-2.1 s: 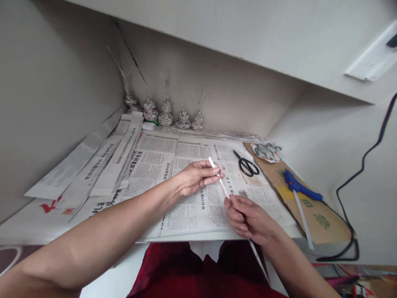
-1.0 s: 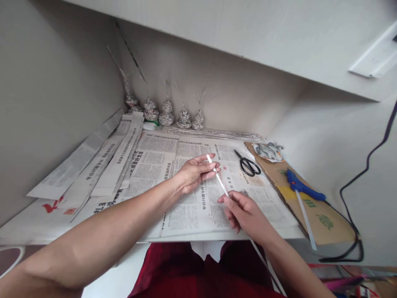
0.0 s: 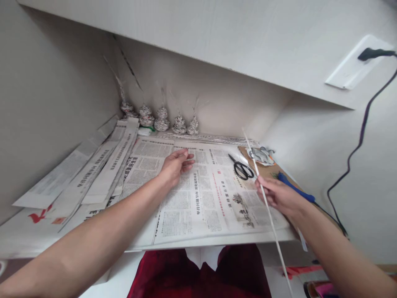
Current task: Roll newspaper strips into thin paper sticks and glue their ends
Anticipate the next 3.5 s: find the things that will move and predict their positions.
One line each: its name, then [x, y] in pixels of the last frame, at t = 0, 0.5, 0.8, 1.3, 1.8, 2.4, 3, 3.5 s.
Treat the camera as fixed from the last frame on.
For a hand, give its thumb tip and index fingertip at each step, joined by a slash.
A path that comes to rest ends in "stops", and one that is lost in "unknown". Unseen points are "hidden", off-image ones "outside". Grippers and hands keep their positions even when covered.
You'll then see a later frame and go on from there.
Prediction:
thin rolled paper stick: [267, 207] [222, 140] hidden hidden hidden hidden hidden hidden
newspaper strip with pink photo: [111, 168] [111, 168] [111, 168] [111, 168] [113, 163] [158, 170] [208, 190] [205, 192]
left hand: [189, 153]/[188, 152] [206, 173]/[198, 180] [204, 172]/[198, 178] [177, 156]/[180, 157] [131, 150]/[128, 149] [178, 148]/[176, 150] [223, 166]/[216, 169] [218, 168]/[213, 171]
right hand: [258, 177]/[258, 187] [230, 135]/[228, 141] [210, 140]/[208, 143] [214, 158]/[212, 158] [215, 159]/[212, 160] [215, 159]/[212, 161] [218, 157]/[216, 167] [217, 160]/[216, 166]

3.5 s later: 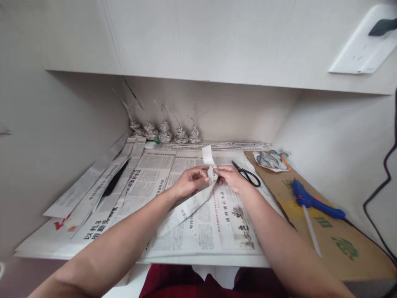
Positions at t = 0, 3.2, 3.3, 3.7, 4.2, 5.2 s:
newspaper strip with pink photo: [188, 207] [168, 239] [170, 237] [180, 226] [187, 220] [181, 223]
left hand: [210, 179]/[207, 182] [129, 274]/outside [143, 245]/[140, 265] [200, 161]/[197, 166] [203, 169]/[202, 171] [208, 173]/[209, 176]
right hand: [213, 169]/[213, 175] [201, 182]/[201, 185] [201, 182]/[201, 185] [201, 181]/[201, 184] [205, 173]/[205, 183] [265, 162]/[268, 162]

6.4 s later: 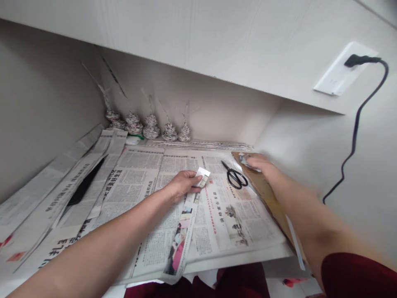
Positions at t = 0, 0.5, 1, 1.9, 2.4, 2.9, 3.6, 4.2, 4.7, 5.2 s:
right hand: [246, 160]/[247, 160] [246, 154]/[252, 153] [245, 159]/[247, 158] [247, 164]/[249, 163] [253, 158]/[255, 156] unknown

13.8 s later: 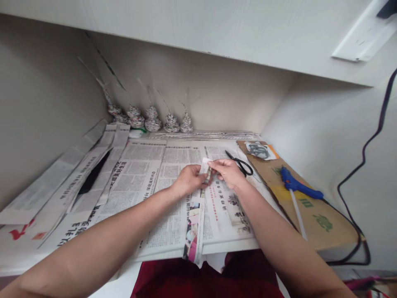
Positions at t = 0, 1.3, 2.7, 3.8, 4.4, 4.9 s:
newspaper strip with pink photo: [194, 223] [194, 223] [195, 225] [192, 228] [188, 228] [187, 228]
left hand: [212, 175]/[212, 175] [213, 171]/[212, 174] [217, 174]/[216, 179] [220, 178]/[220, 182] [221, 180]/[221, 184] [221, 180]/[221, 185]

